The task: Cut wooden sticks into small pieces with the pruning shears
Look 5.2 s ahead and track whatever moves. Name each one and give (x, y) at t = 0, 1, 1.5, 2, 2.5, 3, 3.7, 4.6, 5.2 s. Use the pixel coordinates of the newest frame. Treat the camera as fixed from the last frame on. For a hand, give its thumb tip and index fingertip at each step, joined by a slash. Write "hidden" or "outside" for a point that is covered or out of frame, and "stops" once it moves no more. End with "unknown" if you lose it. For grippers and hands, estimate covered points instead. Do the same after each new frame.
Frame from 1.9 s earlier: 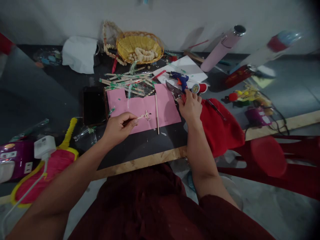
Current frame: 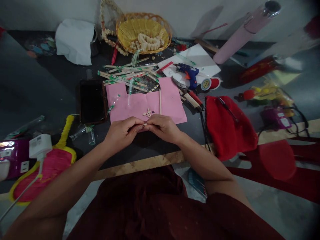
pruning shears with red and cream handles: (186, 93) (186, 93) (186, 93) (186, 93) (186, 93) (186, 93) (186, 93) (215, 65) (150, 106)
short wooden stick: (144, 125) (144, 123) (143, 122) (144, 122) (144, 122) (142, 120) (138, 116) (134, 112) (123, 106)
left hand: (142, 126)/(145, 123) (143, 125)/(142, 122) (142, 124)/(139, 123) (142, 124)/(141, 123) (141, 124)/(142, 123) (140, 122)/(140, 121) (137, 119)/(137, 118) (135, 116)/(135, 117) (124, 105)/(124, 108)
right hand: (145, 128)/(145, 129) (146, 126)/(145, 124) (147, 124)/(147, 125) (145, 125)/(145, 125) (145, 125)/(146, 125) (151, 119)/(149, 120) (176, 102)/(173, 100) (191, 94)/(191, 91) (161, 120)/(151, 109)

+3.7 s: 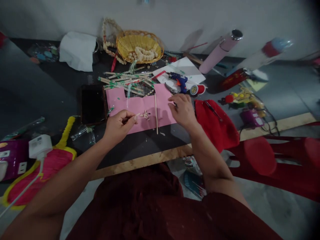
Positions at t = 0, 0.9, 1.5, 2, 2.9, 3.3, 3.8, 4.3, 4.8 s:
pruning shears with red and cream handles: (178, 95) (197, 75) (147, 108) (146, 110) (146, 115) (147, 115) (148, 113) stops
short wooden stick: (137, 116) (133, 113) (125, 107) (128, 112) (129, 116) (131, 119) (130, 114) (132, 115) (132, 117)
left hand: (136, 118)/(135, 119) (134, 116)/(134, 117) (125, 105)/(125, 108) (130, 110)/(129, 112) (131, 113)/(130, 118) (134, 116)/(135, 120) (134, 115)/(131, 116) (133, 116)/(133, 118) (134, 116)/(134, 121)
right hand: (169, 104)/(167, 102) (181, 97)/(181, 95) (157, 120)/(148, 111) (157, 123)/(146, 113) (154, 121)/(147, 107) (155, 122)/(146, 106) (155, 120)/(148, 107) (155, 119)/(149, 104) (156, 120)/(148, 104)

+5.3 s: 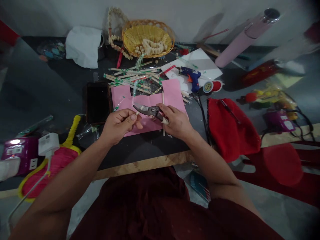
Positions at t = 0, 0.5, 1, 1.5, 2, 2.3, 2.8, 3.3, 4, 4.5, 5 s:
pruning shears with red and cream handles: (157, 113) (156, 114) (157, 115) (158, 116) (162, 117) (179, 94) (177, 98) stops
short wooden stick: (137, 114) (137, 117) (136, 118) (136, 121) (137, 120) (142, 117) (146, 121) (146, 125) (143, 118) (143, 118) (147, 122)
left hand: (138, 116)/(139, 118) (138, 117)/(136, 120) (139, 119)/(134, 122) (140, 121)/(137, 125) (137, 122)/(136, 127) (141, 117)/(139, 123) (143, 123)/(142, 122) (143, 126)/(144, 125) (139, 120)/(140, 120) (142, 120)/(142, 120) (145, 123)/(144, 124)
right hand: (162, 119)/(156, 106) (163, 120)/(155, 103) (163, 118)/(156, 105) (163, 120)/(155, 106) (168, 118)/(159, 102) (173, 105)/(181, 90) (171, 104)/(168, 105) (150, 123)/(150, 131) (155, 117)/(154, 120) (153, 118)/(148, 114) (151, 123)/(149, 124)

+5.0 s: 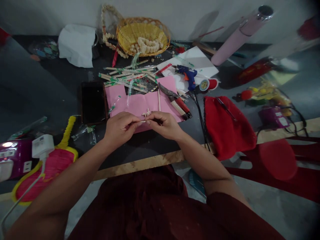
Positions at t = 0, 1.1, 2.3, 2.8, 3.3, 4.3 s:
short wooden stick: (143, 121) (135, 112) (133, 111) (141, 116) (141, 118) (142, 119)
left hand: (141, 123)/(141, 123) (134, 116)/(134, 113) (133, 114)/(133, 112) (139, 119)/(140, 117) (140, 120)/(140, 119) (141, 121)/(141, 119)
right hand: (147, 122)/(145, 123) (150, 115)/(149, 115) (152, 113)/(147, 114) (144, 117)/(145, 119) (142, 120)/(144, 120) (144, 120)/(145, 121)

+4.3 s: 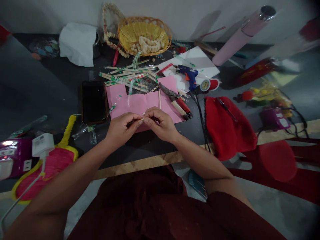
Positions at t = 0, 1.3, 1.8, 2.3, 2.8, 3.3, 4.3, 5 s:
pruning shears with red and cream handles: (175, 98) (175, 98) (175, 98) (175, 98) (176, 99) (168, 101) (148, 108) (149, 112)
short wooden stick: (142, 119) (142, 118) (142, 119) (136, 113) (136, 113) (137, 113) (128, 112) (131, 115)
left hand: (142, 121)/(142, 118) (139, 120)/(140, 119) (140, 121)/(140, 120) (137, 115)/(136, 115) (136, 116)/(136, 116) (137, 116)/(136, 115) (130, 109)/(128, 112) (134, 113)/(131, 114)
right hand: (145, 119)/(146, 121) (143, 120)/(143, 120) (143, 120)/(144, 120) (153, 113)/(148, 113) (175, 107)/(177, 103) unknown

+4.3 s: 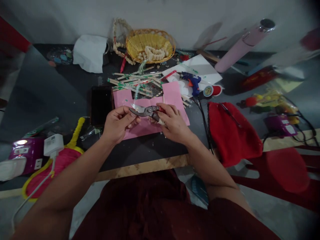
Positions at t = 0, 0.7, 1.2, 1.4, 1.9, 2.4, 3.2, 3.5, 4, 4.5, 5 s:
pruning shears with red and cream handles: (154, 113) (154, 116) (154, 117) (154, 118) (156, 117) stops
short wooden stick: (134, 115) (137, 119) (137, 120) (138, 122) (138, 119) (139, 121) (138, 123) (138, 120) stops
left hand: (137, 113)/(134, 116) (140, 117)/(137, 118) (140, 118)/(137, 120) (140, 119)/(138, 121) (141, 118)/(139, 120) (141, 120)/(140, 122) (142, 122)/(144, 123) (141, 119)/(139, 122) (141, 120)/(140, 124) (140, 118)/(138, 120) (141, 119)/(141, 125)
right hand: (164, 124)/(154, 114) (160, 122)/(157, 105) (161, 122)/(155, 107) (162, 123)/(155, 106) (162, 123)/(156, 110) (163, 122)/(156, 106) (162, 121)/(155, 108) (162, 122)/(156, 110) (163, 120)/(158, 105) (163, 119)/(159, 107) (163, 123)/(157, 104)

